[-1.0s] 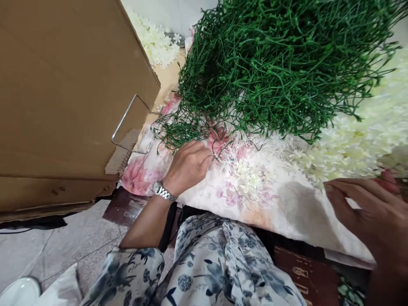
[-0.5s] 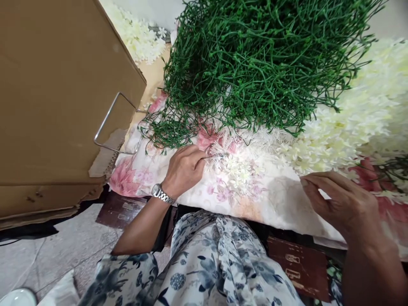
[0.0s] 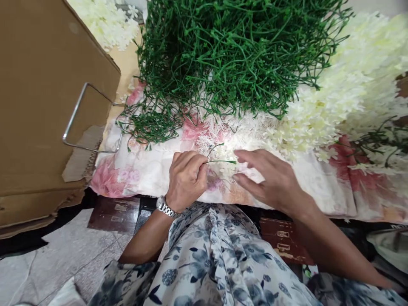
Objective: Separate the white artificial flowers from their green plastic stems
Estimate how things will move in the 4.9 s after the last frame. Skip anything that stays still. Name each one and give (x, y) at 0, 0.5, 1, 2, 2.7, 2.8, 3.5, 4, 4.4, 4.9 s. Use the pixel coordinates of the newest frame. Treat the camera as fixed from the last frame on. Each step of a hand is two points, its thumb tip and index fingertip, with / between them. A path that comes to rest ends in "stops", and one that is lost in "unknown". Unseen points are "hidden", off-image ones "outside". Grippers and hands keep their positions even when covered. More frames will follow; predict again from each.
forked green plastic stem: (215, 159) (220, 163) (185, 178) (218, 184) (217, 182) (218, 183) (227, 189) (228, 189) (231, 195) (243, 190)
small white flower: hidden hidden hidden hidden hidden hidden hidden hidden (237, 180) (249, 190)
left hand: (204, 164)/(208, 165) (212, 164)/(215, 156) (188, 177)/(187, 175) (213, 180)/(220, 184) (215, 182)/(222, 183) (218, 184)/(224, 184) (224, 187)/(232, 189) (225, 190)/(232, 191) (230, 196)/(239, 197) (239, 192)/(247, 190)
right hand: (239, 172)/(234, 158) (240, 170)/(231, 167) (219, 209)/(210, 196) (247, 173)/(245, 171) (241, 179)/(238, 180) (244, 181)/(240, 181) (239, 177)/(237, 180) (237, 178)/(236, 182) (244, 184)/(238, 182) (250, 192)/(248, 191)

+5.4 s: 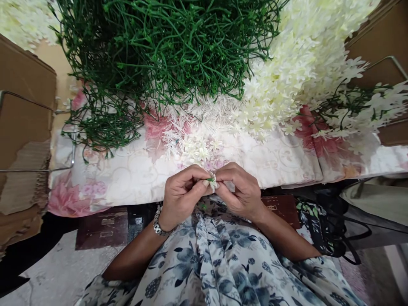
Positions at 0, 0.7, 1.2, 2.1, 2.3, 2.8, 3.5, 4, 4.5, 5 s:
right hand: (218, 183)/(213, 182) (221, 188)/(218, 190) (221, 185)/(217, 185) (219, 180)/(216, 179) (217, 178)/(214, 178) (219, 178)/(213, 178) (220, 179)/(214, 179) (220, 179)/(214, 181) (221, 179)/(215, 180) (223, 184)/(218, 183)

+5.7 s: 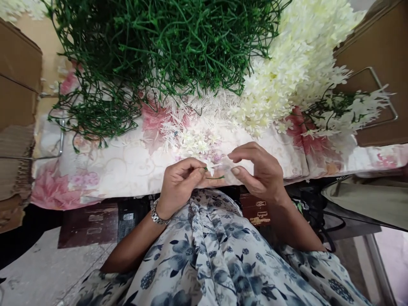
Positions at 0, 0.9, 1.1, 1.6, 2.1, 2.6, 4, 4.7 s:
forked green plastic stem: (210, 177) (188, 164) (189, 159) (193, 163) (194, 167) (198, 176) (185, 173) (190, 175)
small white flower: (210, 167) (168, 172) (166, 167) (176, 167) (182, 164) (184, 174) (191, 169) (197, 171)
small white flower: hidden hidden hidden hidden (224, 154) (205, 172) (202, 168) (205, 168)
left hand: (205, 170)/(207, 172) (192, 172)/(193, 170) (191, 164)/(193, 161) (193, 167)/(194, 162) (200, 170)/(196, 165) (199, 178)/(199, 175) (199, 173)/(199, 174) (196, 176)/(199, 178)
right hand: (227, 172)/(223, 160) (218, 145)/(214, 140) (218, 139)/(216, 140) (233, 146)/(230, 151) (230, 154)/(226, 157) (211, 170)/(205, 174) (208, 167)/(204, 169) (211, 166)/(207, 170)

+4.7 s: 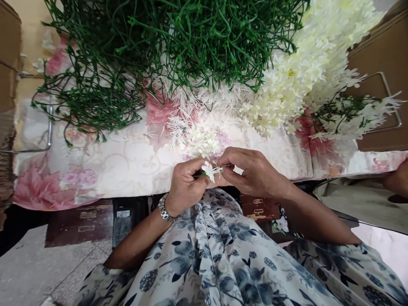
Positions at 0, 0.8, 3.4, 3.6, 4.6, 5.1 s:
forked green plastic stem: hidden hidden hidden hidden (172, 151) (176, 170)
left hand: (207, 178)/(210, 180) (204, 179)/(214, 179) (99, 128)/(105, 124) (104, 126)/(111, 131) (140, 175)/(149, 169) (184, 167)/(196, 171)

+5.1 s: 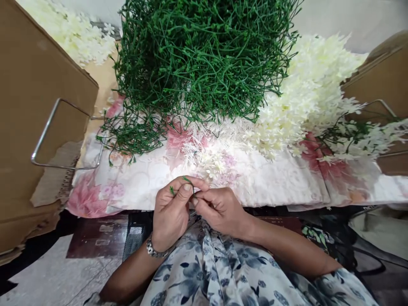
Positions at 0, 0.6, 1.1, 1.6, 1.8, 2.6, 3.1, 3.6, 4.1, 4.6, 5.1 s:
forked green plastic stem: (188, 185) (190, 174) (215, 176) (184, 164) (183, 164) (207, 181) (219, 195) (222, 201) (224, 198) (225, 197) (222, 191)
small white flower: hidden hidden hidden hidden hidden (233, 178) (231, 188) stops
left hand: (194, 183)/(203, 186) (200, 176)/(200, 177) (215, 174)/(223, 174) (205, 170)/(202, 167) (203, 171)/(200, 169) (216, 181)/(226, 175) (221, 195)/(236, 185) (219, 196)/(220, 205) (220, 199)/(220, 205) (221, 198)/(218, 202) (225, 191)/(227, 195)
right hand: (196, 201)/(203, 217) (224, 167)/(220, 169) (227, 173)/(223, 172) (236, 172)/(232, 165) (227, 180)/(224, 169) (238, 180)/(236, 181) (240, 190)/(235, 193) (237, 192)/(233, 193) (236, 191)/(230, 192) stops

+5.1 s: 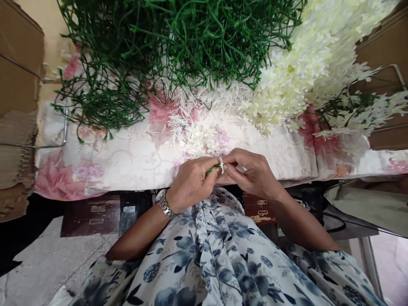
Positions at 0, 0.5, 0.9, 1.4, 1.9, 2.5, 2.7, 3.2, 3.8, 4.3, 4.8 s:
forked green plastic stem: (212, 169) (213, 168) (200, 165) (201, 160) (208, 160) (203, 162) (205, 162) (216, 167) stops
small white flower: (221, 166) (227, 166) (223, 166) (212, 197) (200, 202) (194, 209) (195, 208) (211, 204) (212, 199) (208, 202) (206, 201)
small white flower: hidden hidden hidden (222, 152) (225, 159) (216, 162) (217, 164) (227, 167) (223, 164) (219, 165) (219, 166)
left hand: (215, 169)/(217, 173) (210, 173)/(222, 169) (197, 159)/(208, 150) (205, 158)/(206, 161) (219, 162)/(222, 157) (213, 164)/(215, 161) (213, 165)/(216, 164) (213, 169)/(227, 164) (211, 170)/(221, 166) (209, 166)/(214, 168) (210, 167)/(215, 169)
right hand: (227, 166)/(223, 168) (232, 166)/(228, 168) (233, 155)/(227, 151) (230, 152)/(227, 155) (232, 161)/(227, 160) (225, 165)/(219, 164) (225, 165)/(218, 166) (237, 168)/(231, 173) (231, 168)/(230, 174) (226, 167)/(222, 171) (225, 168)/(222, 170)

